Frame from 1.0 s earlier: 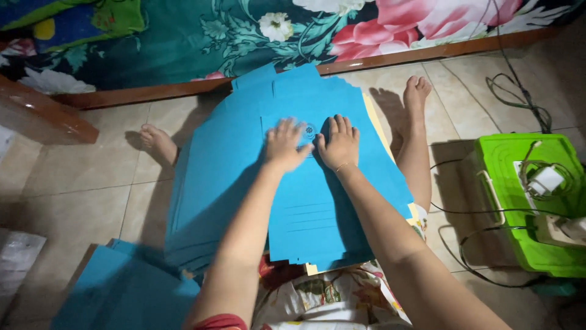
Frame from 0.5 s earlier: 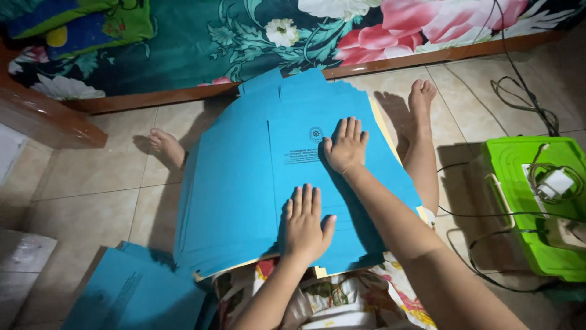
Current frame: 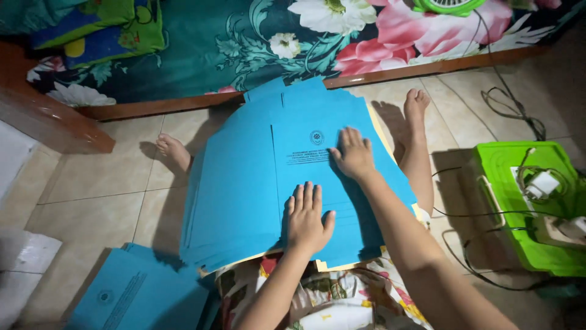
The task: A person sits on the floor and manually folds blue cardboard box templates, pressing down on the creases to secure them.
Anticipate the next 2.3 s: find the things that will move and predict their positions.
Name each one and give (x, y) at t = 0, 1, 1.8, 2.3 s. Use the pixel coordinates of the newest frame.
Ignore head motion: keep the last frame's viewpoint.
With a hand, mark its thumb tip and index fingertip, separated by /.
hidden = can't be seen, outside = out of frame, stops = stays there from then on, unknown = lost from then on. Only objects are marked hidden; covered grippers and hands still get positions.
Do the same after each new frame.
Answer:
left hand: (333, 210)/(318, 187) (332, 211)/(317, 188) (303, 147)/(282, 133) (314, 156)/(298, 139)

